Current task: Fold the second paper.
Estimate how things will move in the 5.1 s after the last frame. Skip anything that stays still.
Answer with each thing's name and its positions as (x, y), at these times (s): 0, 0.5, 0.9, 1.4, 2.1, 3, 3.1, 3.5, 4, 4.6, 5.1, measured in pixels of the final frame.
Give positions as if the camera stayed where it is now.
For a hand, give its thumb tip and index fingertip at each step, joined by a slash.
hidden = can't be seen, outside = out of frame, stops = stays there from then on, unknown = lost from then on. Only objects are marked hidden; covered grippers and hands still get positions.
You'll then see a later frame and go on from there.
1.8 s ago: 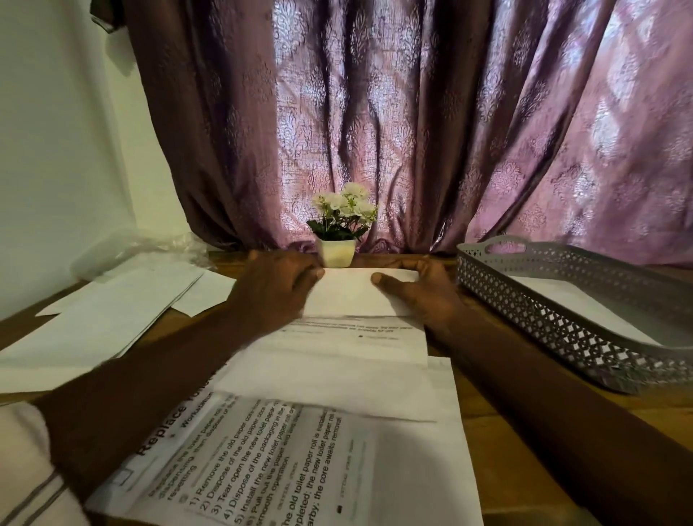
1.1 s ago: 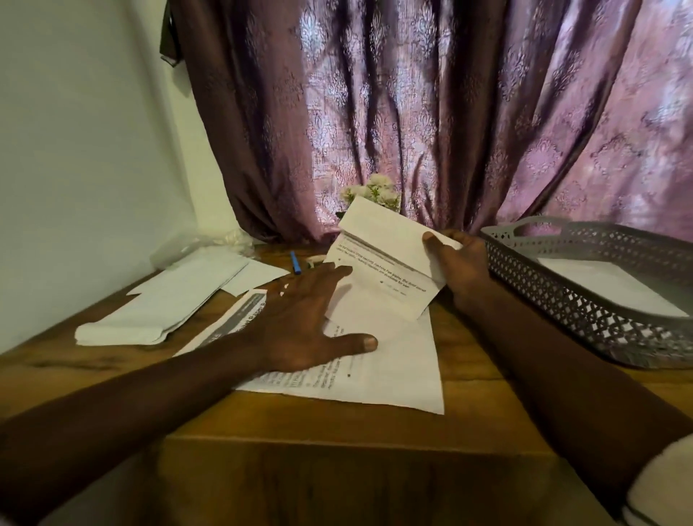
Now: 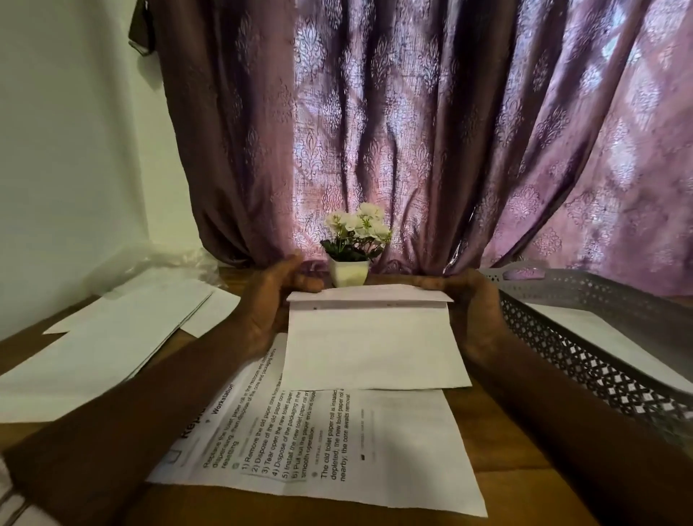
white printed paper sheet: (371, 338) (374, 348) (371, 332) (390, 299) (379, 331) (304, 364) stops
white envelope with yellow flap strip: (97, 350) (97, 350) (97, 350) (97, 350) (97, 350) (97, 350) (154, 334) (173, 325) (355, 189) (390, 344) (357, 338)
left hand: (308, 264)/(321, 290) (378, 311)/(381, 275) (328, 278)/(334, 271) (339, 289)/(346, 285) (357, 288)/(340, 297) (238, 326)/(214, 303) (199, 348)/(163, 327) (188, 341)/(151, 351) (256, 159)/(247, 168) (360, 296)/(354, 306) (335, 289)/(335, 275)
right hand: (439, 284)/(408, 286) (383, 304)/(385, 297) (408, 287)/(409, 281) (415, 299)/(412, 272) (405, 290)/(399, 294) (334, 347)/(327, 348) (332, 347)/(327, 349) (338, 344)/(335, 351) (363, 282)/(358, 303) (380, 295)/(385, 259) (342, 379)/(352, 279)

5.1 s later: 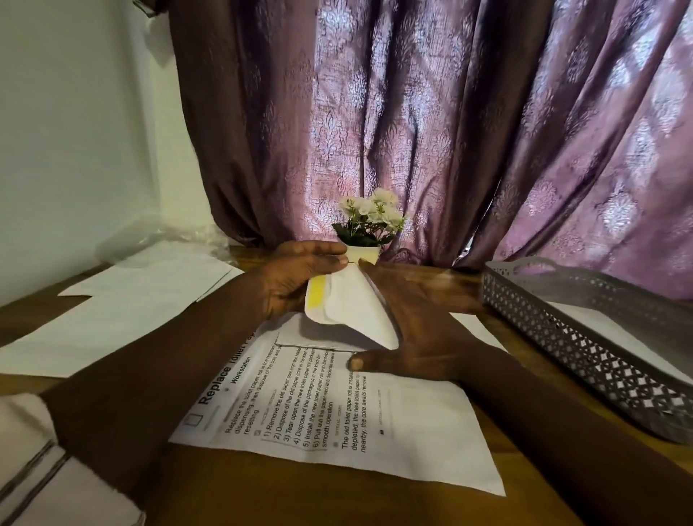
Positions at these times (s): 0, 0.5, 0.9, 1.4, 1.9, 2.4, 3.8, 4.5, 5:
white printed paper sheet: (319, 336) (319, 336) (319, 336) (319, 336) (339, 322) (335, 294) (314, 275) hidden hidden
white envelope with yellow flap strip: (374, 309) (400, 309) (410, 308) (412, 314) (406, 304) (409, 290) (394, 306) (434, 314) (441, 314)
left hand: (347, 268)/(347, 255) (344, 285)/(344, 283) (366, 266)/(365, 274) (378, 241)/(394, 272) (344, 298)/(335, 300) (311, 291)/(318, 285) (346, 230)/(336, 237) (373, 273)/(346, 232) (378, 279)/(363, 241)
right hand: (350, 355)/(365, 258) (356, 336)/(382, 253) (352, 340)/(378, 248) (352, 340)/(371, 251) (370, 323)/(391, 263) (383, 304)/(409, 251) (350, 325)/(381, 242) (348, 325)/(377, 248) (348, 326)/(376, 251)

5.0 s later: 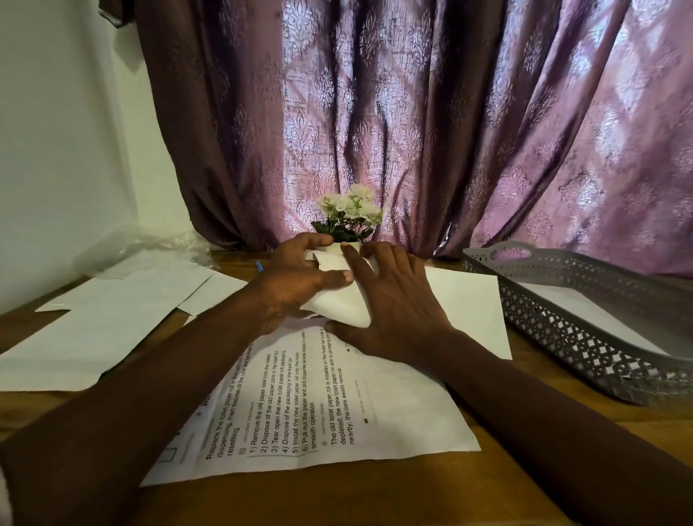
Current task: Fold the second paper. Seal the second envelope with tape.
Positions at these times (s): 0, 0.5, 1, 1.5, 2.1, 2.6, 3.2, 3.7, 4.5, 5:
white envelope with yellow flap strip: (401, 302) (385, 299) (376, 317) (385, 315) (347, 310) (356, 322) (349, 327) stops
small tape roll: hidden hidden hidden hidden hidden (292, 279) (292, 279) (305, 276) (351, 283) (355, 291)
left hand: (354, 274)/(338, 238) (315, 259)/(309, 274) (308, 274)/(304, 274) (339, 285)/(335, 298) (288, 272)/(293, 274) (371, 316)/(362, 296) (360, 328)/(332, 301) (320, 283)/(301, 275) (351, 300)/(350, 293) (356, 309)/(348, 306)
right hand: (328, 321)/(352, 247) (329, 316)/(364, 236) (331, 326)/(322, 283) (350, 303)/(348, 295) (350, 291)/(354, 257) (342, 329)/(335, 312) (352, 318)/(376, 292) (353, 306)/(363, 297) (362, 289)/(363, 275) (373, 287)/(371, 290)

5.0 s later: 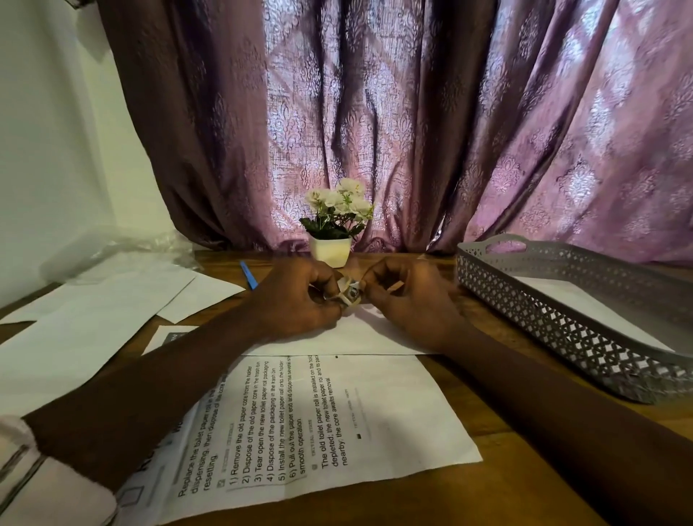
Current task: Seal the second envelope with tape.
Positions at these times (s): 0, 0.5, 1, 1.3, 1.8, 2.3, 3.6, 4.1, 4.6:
small tape roll: (346, 291) (351, 291) (349, 288) (345, 283) (311, 280) (307, 273) (294, 284) stops
small piece of tape: hidden hidden (368, 273) (365, 275) (379, 265) (358, 276) (415, 283) (412, 304) (413, 308)
left hand: (348, 309)/(339, 307) (350, 311)/(344, 307) (340, 298)/(340, 292) (352, 295)/(335, 293) (325, 294)/(310, 275) (323, 277)/(320, 248) (369, 318)/(370, 308) (369, 320)/(369, 316) (368, 320)/(370, 316)
right hand: (366, 286)/(363, 289) (369, 273)/(363, 267) (379, 274)/(376, 271) (374, 275)/(371, 273) (385, 269)/(385, 269) (372, 282)/(364, 273) (411, 283)/(429, 287) (409, 310)/(420, 305) (413, 312)/(425, 307)

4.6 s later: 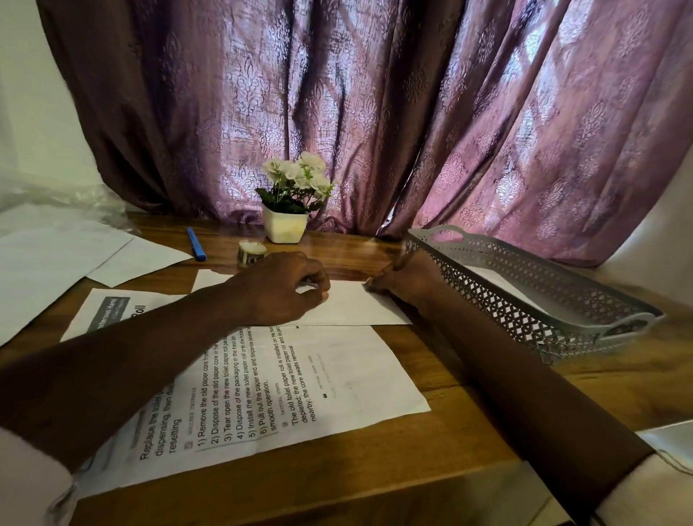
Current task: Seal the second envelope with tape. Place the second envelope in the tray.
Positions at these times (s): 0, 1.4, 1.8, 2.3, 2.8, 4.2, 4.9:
white envelope with yellow flap strip: (314, 304) (314, 304) (314, 304) (314, 304) (314, 304) (312, 291) (526, 229)
left hand: (327, 292)/(329, 289) (326, 293)/(330, 286) (325, 295)/(328, 287) (326, 296)/(327, 287) (324, 295)/(326, 286) (335, 294)/(328, 250) (396, 328)/(414, 288)
right hand: (367, 288)/(378, 284) (358, 277)/(378, 281) (369, 279)/(383, 282) (380, 290)/(385, 286) (367, 285)/(386, 285) (355, 272)/(367, 260) (607, 222)/(610, 217)

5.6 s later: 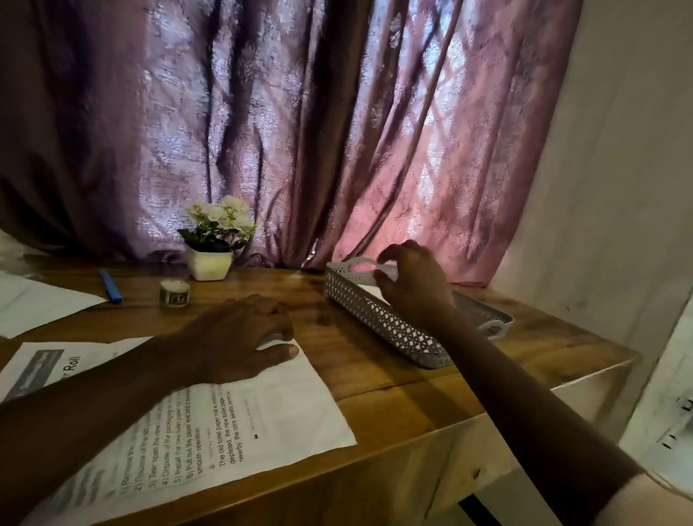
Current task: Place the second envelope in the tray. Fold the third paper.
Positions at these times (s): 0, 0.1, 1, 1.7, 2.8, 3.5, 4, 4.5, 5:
printed sheet titled Replace Toilet Paper Roll: (179, 418) (179, 418) (218, 361) (195, 326) (189, 351) (212, 325) (219, 312) (229, 314) (216, 335)
left hand: (297, 348)/(295, 337) (282, 328)/(278, 323) (187, 307)/(173, 274) (186, 262)/(194, 256) (199, 269)/(178, 280) (200, 291)/(200, 281) (217, 317)/(228, 265) (220, 315)/(222, 292) (223, 302)/(180, 319)
right hand: (377, 272)/(382, 264) (318, 299)/(314, 296) (229, 320)/(253, 314) (279, 253)/(251, 285) (249, 289)/(252, 293) (271, 267)/(257, 276) (257, 288)/(259, 276) (245, 307)/(237, 290) (231, 310)/(228, 311)

